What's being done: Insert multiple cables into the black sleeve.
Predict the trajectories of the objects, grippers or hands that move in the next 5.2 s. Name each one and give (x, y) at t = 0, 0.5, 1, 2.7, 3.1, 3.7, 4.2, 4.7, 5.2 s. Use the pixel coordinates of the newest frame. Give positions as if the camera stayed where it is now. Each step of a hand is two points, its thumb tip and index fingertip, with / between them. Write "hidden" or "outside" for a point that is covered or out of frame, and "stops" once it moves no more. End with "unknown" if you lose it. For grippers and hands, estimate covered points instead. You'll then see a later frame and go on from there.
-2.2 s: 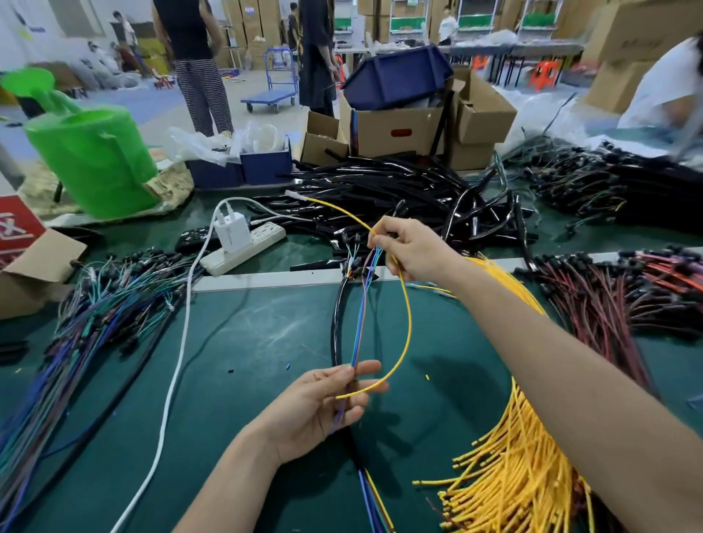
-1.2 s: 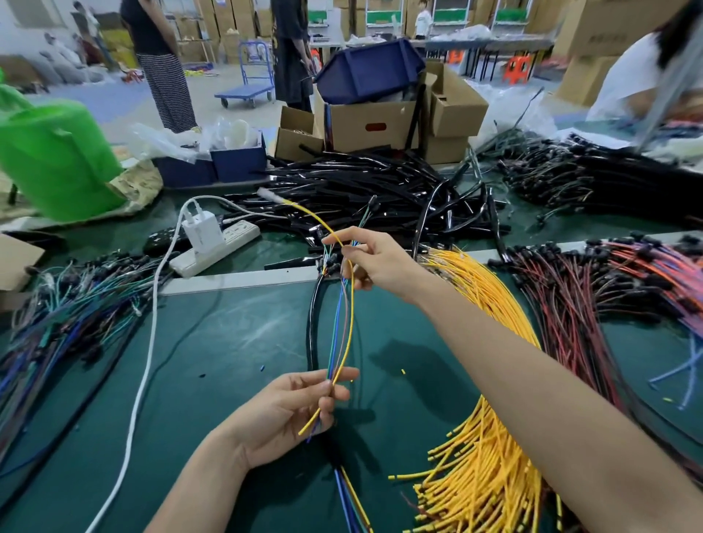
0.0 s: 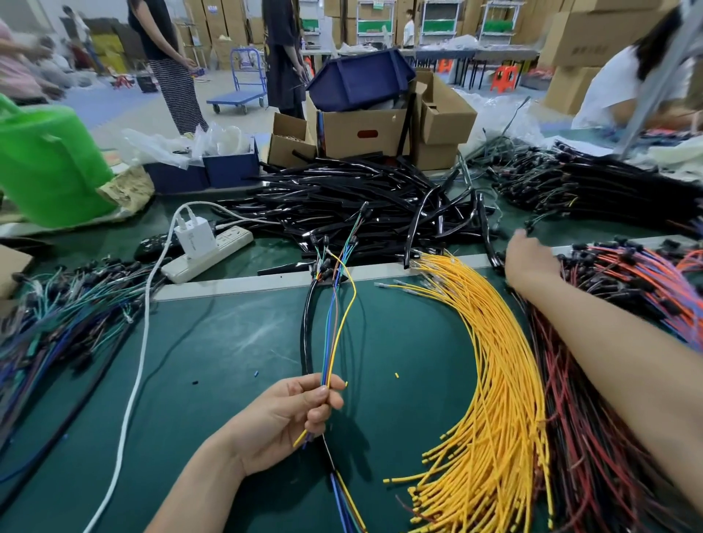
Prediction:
multicolored wire bundle: (332, 319) (328, 321) (319, 352) hidden hidden hidden (324, 319) (321, 317) (317, 311)
yellow wire: (346, 313) (340, 318) (326, 352) hidden hidden hidden (334, 315) (332, 312) (332, 304)
red and black wire pair: (540, 330) (454, 81) (330, 390) hidden hidden hidden (341, 306) (344, 293) (343, 290)
orange and blue wire pair: hidden hidden hidden hidden hidden hidden (370, 242) (343, 315) (356, 315)
right hand: (528, 256)/(524, 244) (517, 47)/(484, 56) (313, 294)/(309, 306) unknown

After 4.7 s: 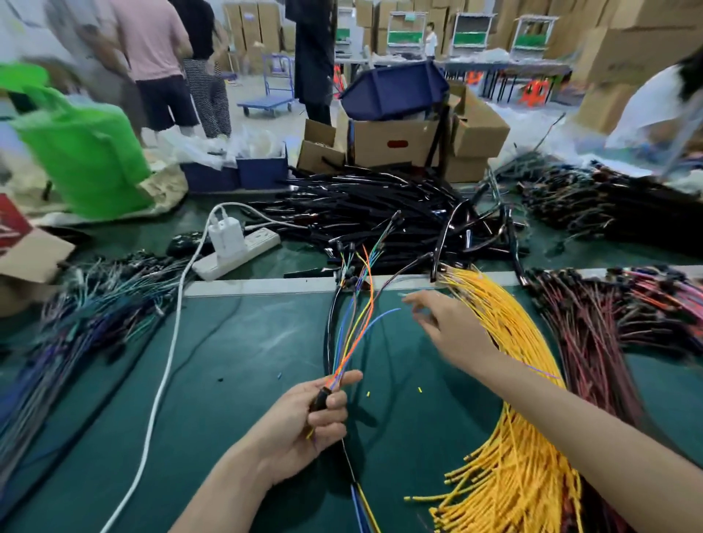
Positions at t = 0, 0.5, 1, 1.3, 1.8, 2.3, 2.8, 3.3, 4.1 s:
multicolored wire bundle: (347, 324) (344, 318) (331, 310) (334, 311) (343, 318) (354, 325) (398, 337) (416, 331) (435, 319)
yellow wire: (358, 321) (359, 312) (344, 299) (342, 303) (351, 311) (378, 317) (407, 324) (425, 320) (442, 309)
red and black wire pair: (371, 302) (371, 299) (357, 293) (356, 297) (362, 302) (376, 291) (433, 334) (461, 339) (484, 337)
orange and blue wire pair: (368, 324) (382, 325) (397, 294) (347, 193) (338, 330) (356, 336) (389, 315) (400, 314) (410, 304)
left hand: (342, 397)/(362, 380) (342, 395)/(364, 382) (333, 369)/(338, 357) (329, 363)/(343, 360) (343, 369)/(361, 368) (345, 382)/(354, 394) (286, 348)/(291, 350) (328, 344)/(330, 338) (373, 320)/(380, 314)
right hand: (417, 315)/(405, 303) (391, 323)/(399, 323) (491, 272)/(491, 273) (425, 223)/(418, 238) (330, 343)/(332, 356) (333, 356)/(343, 329) (332, 368)/(323, 357) (351, 355)/(346, 353) (385, 339)/(381, 322)

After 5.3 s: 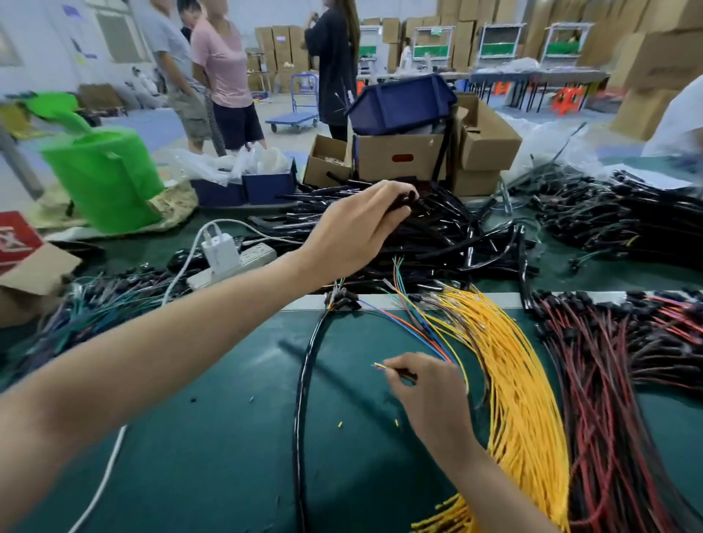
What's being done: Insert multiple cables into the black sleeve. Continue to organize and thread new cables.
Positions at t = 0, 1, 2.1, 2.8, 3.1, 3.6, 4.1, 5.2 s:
multicolored wire bundle: (437, 346) (411, 348) (415, 347) (416, 346) (415, 342) (417, 346) stops
yellow wire: (453, 349) (426, 349) (426, 349) (425, 343) (425, 341) (428, 347) stops
red and black wire pair: hidden (451, 373) (451, 364) (450, 361) (450, 358) (451, 364) stops
orange and blue wire pair: (417, 333) (400, 341) (402, 340) (403, 338) (402, 336) (406, 340) stops
black sleeve: (404, 200) (232, 432) (228, 427) (228, 397) (227, 431) (215, 430) (216, 451) (216, 464)
left hand: (404, 207)/(407, 195) (348, 396)/(356, 375) (347, 404)/(363, 384) (347, 406)/(368, 387) (345, 399)/(348, 405) (347, 408)/(355, 405) (348, 397)/(356, 414) (344, 399)/(344, 403)
right hand: (383, 369)/(381, 365) (349, 395)/(340, 392) (356, 398)/(355, 398) (355, 403)/(352, 398) (356, 397)/(354, 394) (363, 397)/(363, 400) (355, 404)/(354, 405) (356, 407)/(349, 403)

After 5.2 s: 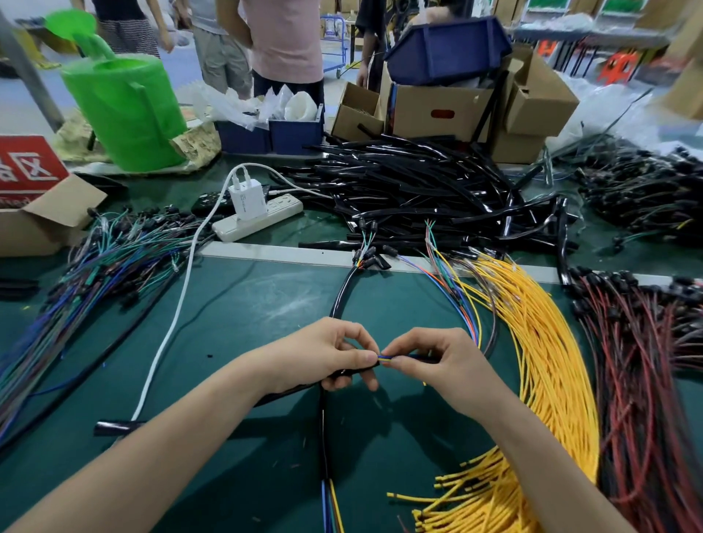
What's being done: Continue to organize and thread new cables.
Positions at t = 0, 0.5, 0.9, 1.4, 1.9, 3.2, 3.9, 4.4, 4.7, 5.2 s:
multicolored wire bundle: (465, 310) (465, 310) (466, 311) (465, 311) (452, 310) (387, 307) (393, 323) (407, 356) (404, 355) (428, 377)
black sleeve: (250, 402) (242, 400) (245, 407) (240, 406) (254, 394) (206, 386) (226, 380) (249, 377) (246, 378) (266, 393)
left hand: (377, 355)/(377, 358) (377, 359)/(377, 363) (378, 366)/(389, 382) (383, 382)/(369, 389) (393, 375)/(386, 382) (346, 331)/(336, 355) (337, 334)/(341, 355) (373, 350)/(360, 393) (363, 354)/(341, 385) (389, 374)/(363, 405)
right hand: (390, 363)/(383, 359) (386, 365)/(385, 364) (387, 363)/(387, 363) (384, 369)/(386, 368) (400, 365)/(394, 360) (394, 262)/(416, 306) (402, 294)/(429, 326) (363, 407)/(382, 344) (383, 358)/(413, 352) (377, 371)/(399, 346)

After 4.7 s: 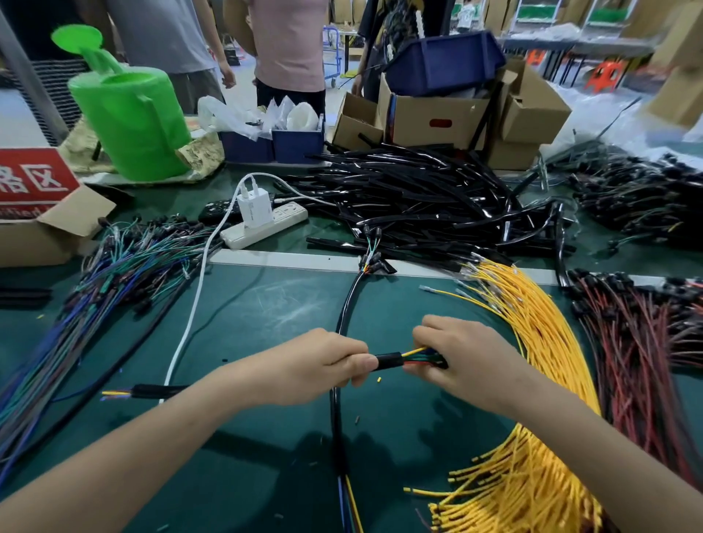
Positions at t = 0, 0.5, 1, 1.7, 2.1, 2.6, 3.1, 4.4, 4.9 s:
multicolored wire bundle: (417, 355) (442, 375) (403, 325) (378, 319) (370, 356) (378, 351) stops
black sleeve: (269, 379) (288, 393) (392, 331) (377, 325) (371, 361) (377, 357) stops
blue, green and purple wire bundle: hidden hidden hidden hidden hidden (79, 335) (112, 212) (349, 298) (388, 282)
left hand: (378, 355)/(358, 385) (403, 373)/(380, 404) (303, 390)/(306, 395) (352, 408)/(357, 362) (178, 279)/(170, 254) (99, 263)/(94, 270) (128, 174)/(136, 137) (274, 375)/(290, 394) (395, 349)/(407, 368)
right hand: (396, 359)/(424, 352) (391, 371)/(413, 346) (497, 276)/(514, 234) (399, 218)/(379, 241) (328, 308)/(349, 277) (328, 310)/(342, 290) (315, 289)/(333, 281) (408, 235)/(402, 227) (481, 289)/(476, 288)

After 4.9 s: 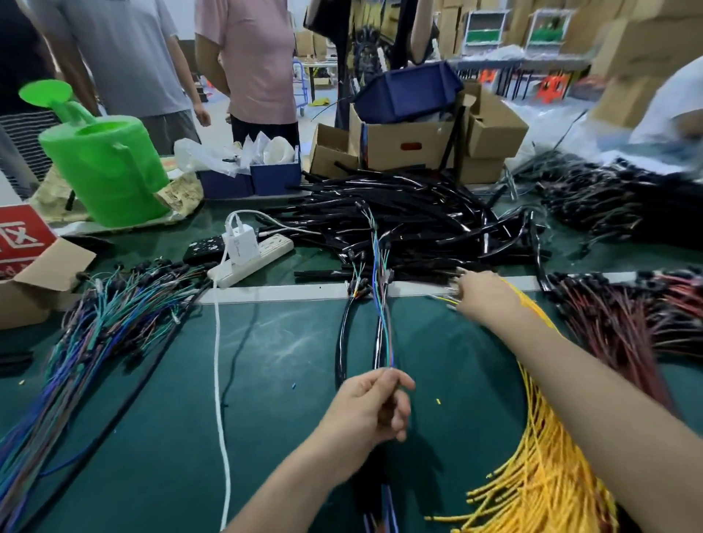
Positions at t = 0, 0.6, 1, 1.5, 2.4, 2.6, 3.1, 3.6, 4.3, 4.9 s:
blue, green and purple wire bundle: (383, 308) (380, 308) (382, 318) (340, 302) (350, 304) (355, 306) (359, 305) (358, 304) (356, 304) (357, 309)
yellow wire: hidden (504, 274) (388, 335) (356, 349) (350, 314) (352, 311) (356, 309) (356, 307) (351, 311) (355, 316)
red and black wire pair: hidden hidden hidden hidden hidden hidden (598, 372) (595, 374) (581, 108) (388, 370)
left hand: (398, 373)/(413, 391) (396, 377)/(410, 396) (396, 378)/(420, 381) (361, 355)/(374, 359) (374, 372)/(384, 366) (375, 375)/(386, 369) (378, 377)/(389, 373) (379, 377)/(391, 372) (378, 377)/(390, 373) (382, 377)/(400, 371)
right hand: (472, 302)/(466, 302) (486, 242)/(489, 249) (373, 268)/(365, 280) (388, 434)/(402, 450) (435, 349)/(439, 355) (560, 290)/(563, 296) (577, 287)/(577, 289) (574, 289)/(570, 288) (580, 79)/(563, 84) (366, 292)/(361, 301)

